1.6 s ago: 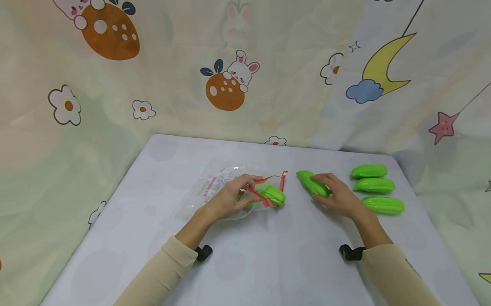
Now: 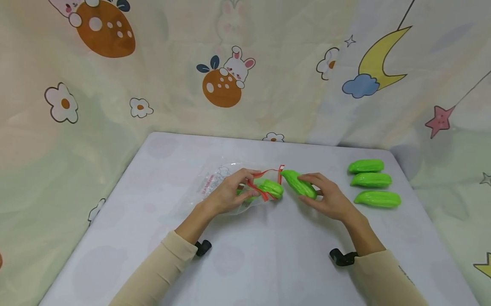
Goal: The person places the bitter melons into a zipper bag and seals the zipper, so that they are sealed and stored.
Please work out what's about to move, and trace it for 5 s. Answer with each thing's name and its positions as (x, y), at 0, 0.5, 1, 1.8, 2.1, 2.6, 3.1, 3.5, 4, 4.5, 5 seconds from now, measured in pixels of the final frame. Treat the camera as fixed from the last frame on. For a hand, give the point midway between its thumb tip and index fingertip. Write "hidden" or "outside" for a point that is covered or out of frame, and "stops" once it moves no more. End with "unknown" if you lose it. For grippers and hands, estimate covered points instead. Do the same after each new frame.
green bitter melon: (299, 184) (290, 187) (284, 189) (277, 189) (275, 190) (273, 190) stops
right hand: (303, 190) (297, 194) (291, 197) (287, 197) (284, 198) (285, 198) (281, 197) (286, 196) (301, 194) (321, 188) (338, 191)

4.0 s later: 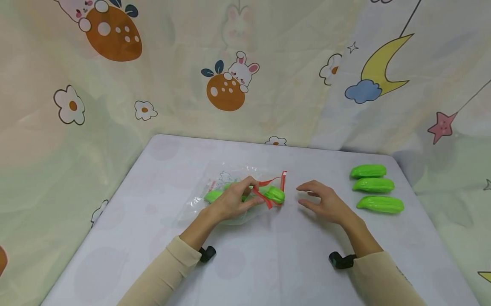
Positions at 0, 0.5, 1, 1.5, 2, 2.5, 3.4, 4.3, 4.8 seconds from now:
green bitter melon: (381, 205) (381, 205) (381, 205) (381, 205) (375, 203) (377, 203) (377, 206) (365, 205) (357, 202)
right hand: (303, 198) (324, 192) (341, 195) (353, 199) (368, 204) (375, 207) (375, 210) (365, 208) (357, 205)

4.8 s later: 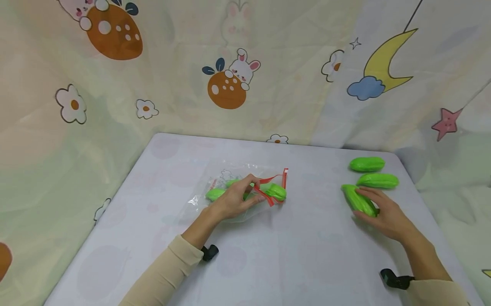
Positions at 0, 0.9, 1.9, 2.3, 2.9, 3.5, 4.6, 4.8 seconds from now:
green bitter melon: (359, 200) (338, 192) (317, 189) (309, 191) (301, 194) (290, 195) (284, 195) (282, 193)
right hand: (359, 203) (339, 194) (318, 192) (310, 195) (304, 199) (296, 200) (292, 202) (291, 199)

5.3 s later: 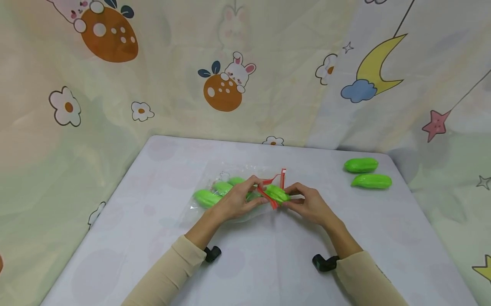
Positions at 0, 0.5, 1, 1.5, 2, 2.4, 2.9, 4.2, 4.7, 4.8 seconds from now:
right hand: (286, 200) (286, 201) (293, 198) (306, 193) (330, 186) (341, 183) (354, 184) (366, 188) stops

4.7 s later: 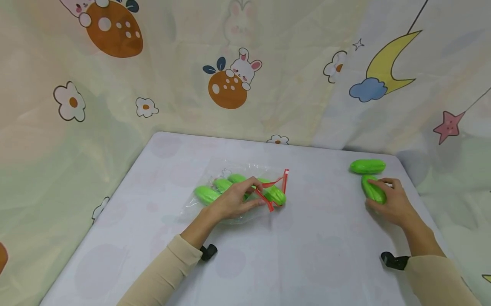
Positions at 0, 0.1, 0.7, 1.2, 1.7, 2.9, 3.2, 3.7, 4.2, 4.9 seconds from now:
green bitter melon: (374, 190) (373, 189) (362, 188) (343, 184) (325, 184) (299, 193) (292, 192) (289, 189) (286, 187) (282, 185)
right hand: (373, 191) (372, 191) (363, 189) (347, 186) (328, 187) (302, 197) (297, 197) (293, 195) (292, 191) (290, 190)

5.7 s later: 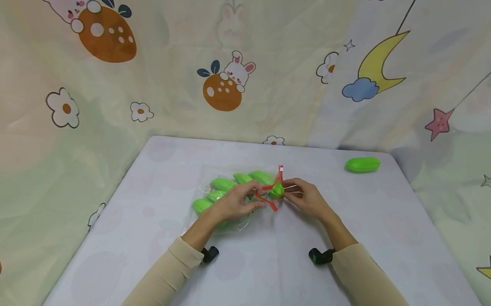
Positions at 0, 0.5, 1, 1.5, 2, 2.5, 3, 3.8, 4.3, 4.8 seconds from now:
green bitter melon: (363, 165) (363, 165) (363, 165) (363, 165) (359, 165) (358, 171) (353, 176) (342, 182) (329, 184) (321, 188)
right hand: (286, 191) (298, 184) (317, 173) (337, 169) (356, 168) (358, 171) (357, 174) (344, 185) (331, 188) (324, 193)

